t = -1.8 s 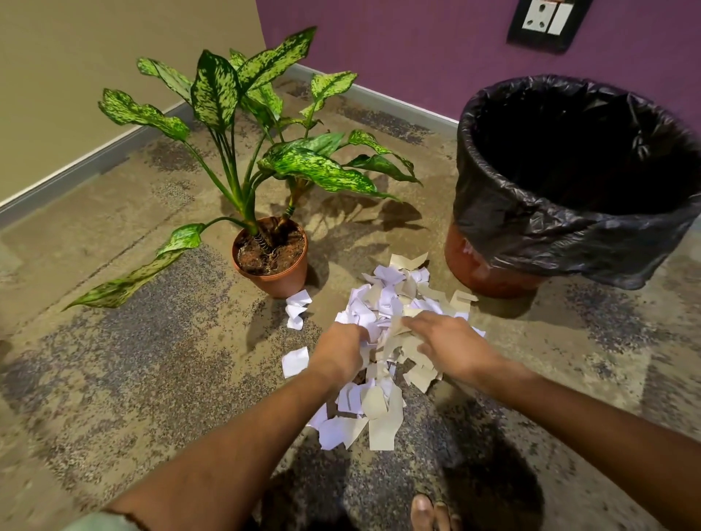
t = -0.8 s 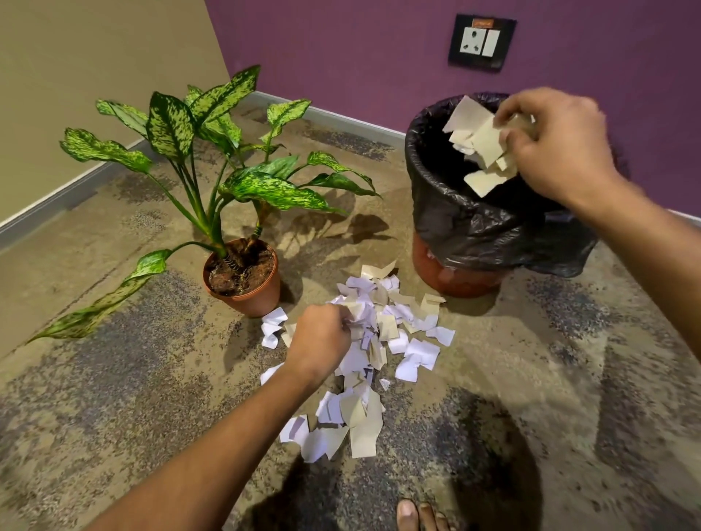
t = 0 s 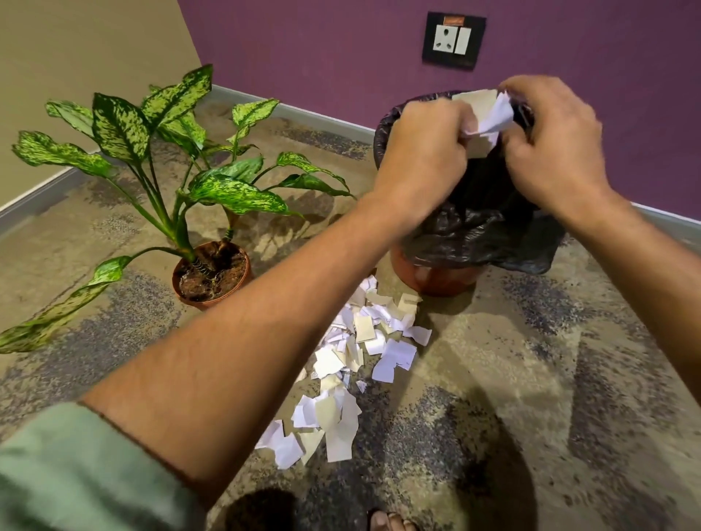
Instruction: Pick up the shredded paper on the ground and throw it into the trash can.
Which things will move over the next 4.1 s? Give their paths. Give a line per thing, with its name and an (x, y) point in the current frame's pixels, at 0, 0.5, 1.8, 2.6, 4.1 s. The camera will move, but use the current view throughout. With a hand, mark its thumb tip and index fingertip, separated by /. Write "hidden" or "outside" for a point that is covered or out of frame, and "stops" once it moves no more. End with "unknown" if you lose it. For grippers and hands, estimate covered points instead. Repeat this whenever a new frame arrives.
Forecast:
handful of white paper scraps: (284, 445) (284, 445) (299, 423) (292, 416) (463, 147)
handful of white and beige paper scraps: (333, 416) (333, 416) (322, 388) (341, 413) (495, 150)
left hand: (449, 146)/(469, 126) (413, 204)/(436, 192) (288, 424)/(297, 412) (291, 417)/(308, 408) (478, 121)/(472, 118)
right hand: (515, 120)/(510, 76) (481, 145)/(458, 123) (325, 387)/(312, 379) (342, 414)/(334, 402) (505, 150)/(497, 122)

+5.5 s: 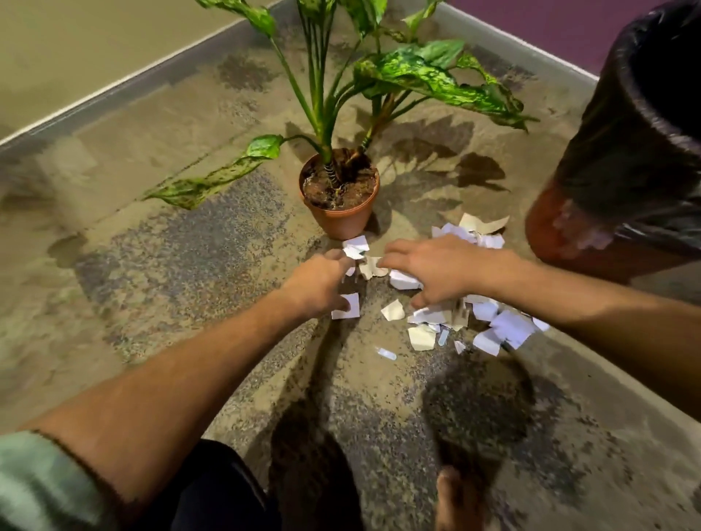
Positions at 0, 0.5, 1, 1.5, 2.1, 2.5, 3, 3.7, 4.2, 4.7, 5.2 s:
handful of white and beige paper scraps: (367, 261) (355, 254) (390, 303) (439, 329) (433, 352) (462, 267) outside hidden hidden hidden hidden
white paper scrap: (346, 307) (346, 307) (351, 309) (375, 329) (391, 354) hidden hidden (390, 343) (391, 348) (391, 339) (453, 294)
small white and blue paper strip: (386, 354) (386, 354) (386, 354) (386, 354) (386, 354) (386, 354) (386, 354) (386, 354) (386, 354) (433, 354) (506, 326)
left hand: (347, 308)/(351, 263) (331, 316)/(337, 256) (331, 314)/(356, 278) (363, 328)/(382, 302) (375, 342)/(402, 339) (390, 350)/(399, 345) (398, 359)/(393, 353) (400, 324)/(408, 321) (383, 351)/(390, 343) (388, 334)/(385, 337) (401, 331)/(405, 337)
right hand: (410, 305)/(373, 259) (384, 316)/(340, 256) (399, 331)/(373, 301) (454, 356)/(423, 313) (447, 349)/(432, 345) (461, 261)/(462, 253) (482, 413)/(506, 376) outside (461, 302)/(454, 302) (444, 353)/(425, 330) (437, 365)/(433, 360)

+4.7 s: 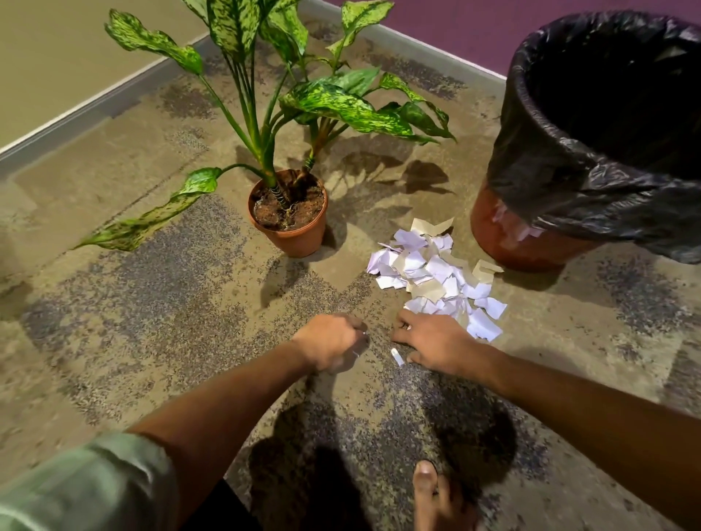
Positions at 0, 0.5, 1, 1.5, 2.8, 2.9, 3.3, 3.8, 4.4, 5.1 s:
white paper scrap: (357, 348) (405, 299) (476, 224) hidden hidden hidden hidden hidden hidden hidden
small white and blue paper strip: (398, 357) (455, 321) (535, 272) (679, 184) hidden hidden (436, 360) stops
left hand: (353, 344)/(351, 347) (364, 339)/(369, 344) (486, 233)/(480, 236) (649, 73)/(685, 41) (430, 318)/(445, 279) (425, 314)/(444, 284) (418, 323)/(439, 305) (412, 311)/(437, 295) (390, 298)/(411, 279) (392, 311)/(411, 286)
right hand: (408, 354)/(389, 334) (403, 367)/(399, 362) (521, 162)/(524, 156) outside (548, 373)/(546, 379) (546, 367)/(548, 373) (484, 353)/(491, 319) (548, 380)/(546, 377) (550, 395)/(543, 376) (453, 357)/(448, 298)

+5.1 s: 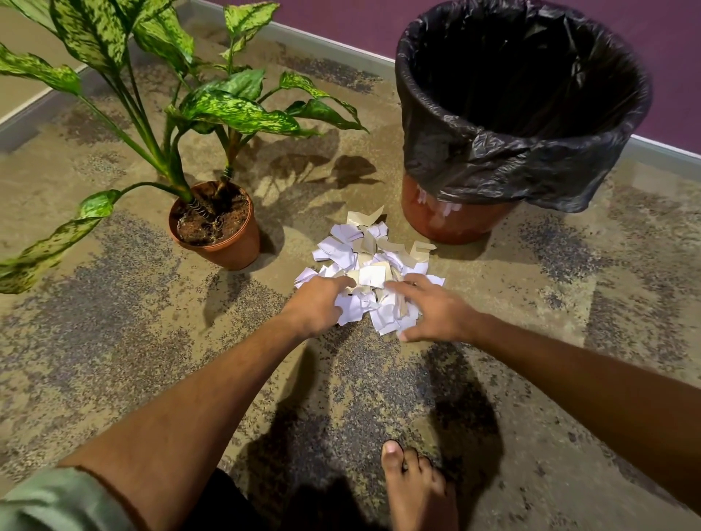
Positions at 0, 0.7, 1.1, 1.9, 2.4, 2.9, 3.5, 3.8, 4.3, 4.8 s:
handful of white paper scraps: (394, 310) (378, 317) (401, 239) (565, 58) hidden hidden hidden hidden hidden hidden
handful of white and beige paper scraps: (348, 302) (341, 306) (341, 265) (484, 51) hidden hidden hidden hidden hidden hidden
handful of white and beige paper scraps: hidden hidden hidden hidden hidden (388, 306) (366, 298) (358, 301) (370, 254) (500, 37)
handful of white paper scraps: hidden hidden hidden hidden hidden (335, 329) (330, 326) (333, 323) (330, 309) (346, 253)
left hand: (335, 305)/(351, 277) (333, 310)/(359, 289) (338, 264)/(350, 241) (472, 58)/outside (457, 104)/(478, 42) (337, 290)/(339, 259) (327, 338)/(331, 270) (324, 320)/(339, 295) (321, 304)/(328, 305) (341, 254)/(344, 250)
right hand: (400, 338)/(388, 282) (381, 319)/(376, 313) (415, 232)/(415, 224) (597, 66)/(565, 39) (562, 78)/(560, 19) (406, 296)/(393, 255) (390, 323)/(347, 280) (379, 306)/(359, 302) (392, 251)/(372, 247) (515, 47)/(492, 35)

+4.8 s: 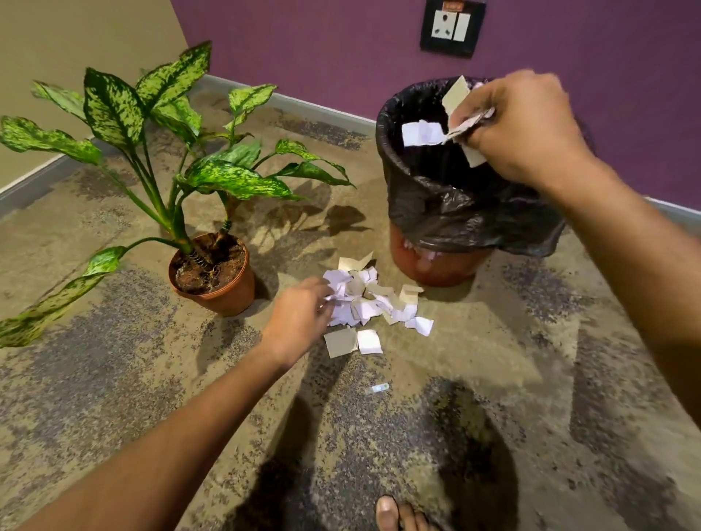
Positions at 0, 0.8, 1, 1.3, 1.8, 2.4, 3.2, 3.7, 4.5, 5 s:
handful of white paper scraps: (334, 299) (455, 155) hidden hidden hidden hidden hidden hidden hidden hidden
handful of white and beige paper scraps: hidden hidden hidden hidden (333, 313) (338, 323) (339, 338) (343, 304) (416, 191) hidden
left hand: (331, 299)/(333, 296) (442, 144)/(468, 73) (418, 166)/(441, 105) (362, 269)/(376, 243) (338, 354)/(337, 296) (333, 337)/(344, 311) (326, 335)/(340, 319) (325, 309)/(338, 289) (390, 205)/(406, 183) (425, 184)/(422, 113)
right hand: (469, 126)/(451, 116) (522, 113)/(516, 64) (500, 126)/(481, 101) (405, 280)/(390, 270) (387, 383)/(353, 309) (376, 362)/(359, 328) (391, 356)/(394, 313) (399, 358)/(398, 336) (418, 377)/(392, 349) (419, 360)/(403, 355)

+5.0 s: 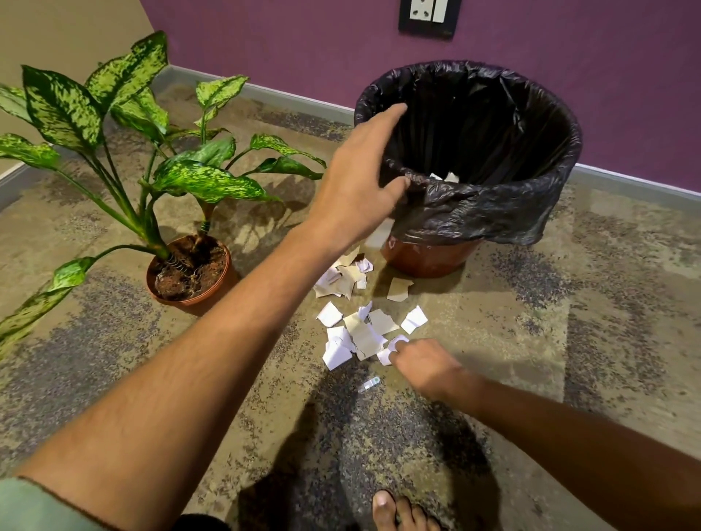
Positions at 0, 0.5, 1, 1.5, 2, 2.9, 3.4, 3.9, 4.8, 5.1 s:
handful of white paper scraps: (391, 349) (394, 317) (416, 132) hidden hidden hidden hidden hidden hidden hidden
handful of beige paper scraps: (370, 331) (370, 331) (370, 331) (370, 331) (366, 331) (373, 320) (390, 134) (469, 97) hidden hidden
handful of white paper scraps: (337, 347) (337, 347) (342, 345) (342, 338) (336, 343) (324, 348) (346, 326) (373, 272) hidden hidden
left hand: (406, 177)/(399, 101) (329, 318)/(326, 274) (340, 369)/(349, 302) (327, 349)/(349, 309) (324, 348)/(341, 327) (310, 346)/(328, 339) (336, 328)/(352, 315) (381, 265)/(383, 255) (395, 189)/(409, 167) (350, 325)/(352, 294)
right hand: (410, 355)/(394, 350) (399, 309)/(398, 311) (432, 134)/(431, 143) (463, 130)/(446, 114) (382, 361)/(371, 297) (377, 330)/(372, 299) (393, 161)/(406, 122) (455, 124)/(481, 95) (418, 230)/(410, 230) (404, 364)/(398, 299)

